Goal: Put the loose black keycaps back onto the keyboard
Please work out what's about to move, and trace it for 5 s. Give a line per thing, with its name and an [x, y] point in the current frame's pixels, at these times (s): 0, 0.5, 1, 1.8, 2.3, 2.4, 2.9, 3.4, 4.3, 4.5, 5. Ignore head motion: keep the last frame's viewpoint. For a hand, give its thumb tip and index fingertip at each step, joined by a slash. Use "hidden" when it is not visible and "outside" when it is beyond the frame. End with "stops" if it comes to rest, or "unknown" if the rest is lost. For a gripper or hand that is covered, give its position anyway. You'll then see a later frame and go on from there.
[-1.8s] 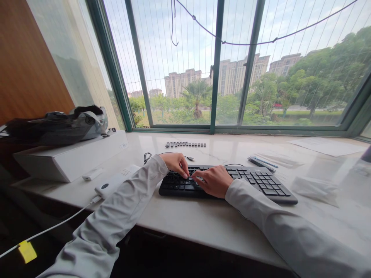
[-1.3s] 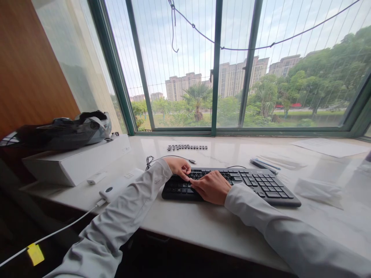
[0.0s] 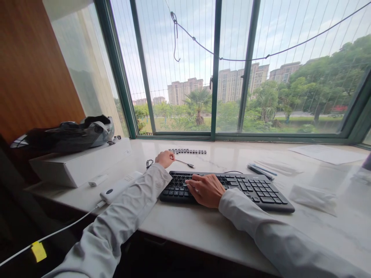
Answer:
black keycap: hidden hidden hidden hidden [194, 160] [197, 162] [200, 167] [187, 179] [182, 184] stops
left hand: [175, 160]/[174, 161] [168, 161]/[170, 161] [174, 157]/[172, 156] [180, 153]/[179, 154] [193, 162]/[191, 162] [194, 165]/[194, 165] [198, 170]/[201, 165] [185, 181]/[188, 178] [181, 186]/[182, 182] stops
right hand: [189, 185]/[190, 187] [189, 188]/[190, 189] [190, 188]/[190, 190] [192, 184]/[195, 186] [200, 171]/[202, 165] [201, 170]/[203, 165] [201, 170]/[201, 167] [199, 173]/[199, 170] [197, 178]/[196, 177] [196, 180]/[195, 179] [187, 191]/[184, 187]

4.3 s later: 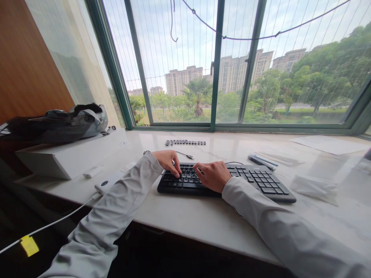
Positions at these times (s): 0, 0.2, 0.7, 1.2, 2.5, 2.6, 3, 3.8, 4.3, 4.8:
left hand: [180, 177]/[181, 174] [180, 177]/[180, 174] [180, 178]/[181, 174] [178, 177]/[177, 169] [172, 150]/[168, 148] [170, 150]/[166, 149] [167, 152]/[164, 151] [171, 147]/[169, 145] [176, 145]/[174, 143] unknown
right hand: [196, 169]/[195, 168] [195, 171]/[194, 171] [186, 182]/[183, 179] [184, 181]/[183, 180] [183, 180]/[181, 177] [183, 180]/[182, 178] [185, 180]/[185, 179] [190, 174]/[192, 177] stops

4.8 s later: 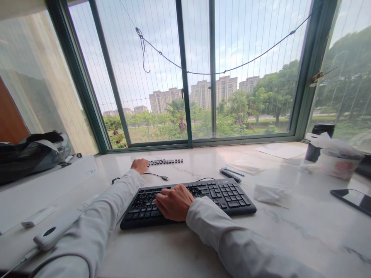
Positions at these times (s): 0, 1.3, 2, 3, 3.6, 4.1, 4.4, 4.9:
black keycap: hidden [166, 176] [167, 180] [144, 203] stops
right hand: [156, 201]/[163, 203] [169, 183]/[174, 174] [168, 184]/[171, 177] [160, 192]/[163, 188] [159, 196]/[163, 195] [154, 205]/[160, 207] [149, 213]/[148, 206] [149, 214]/[145, 205]

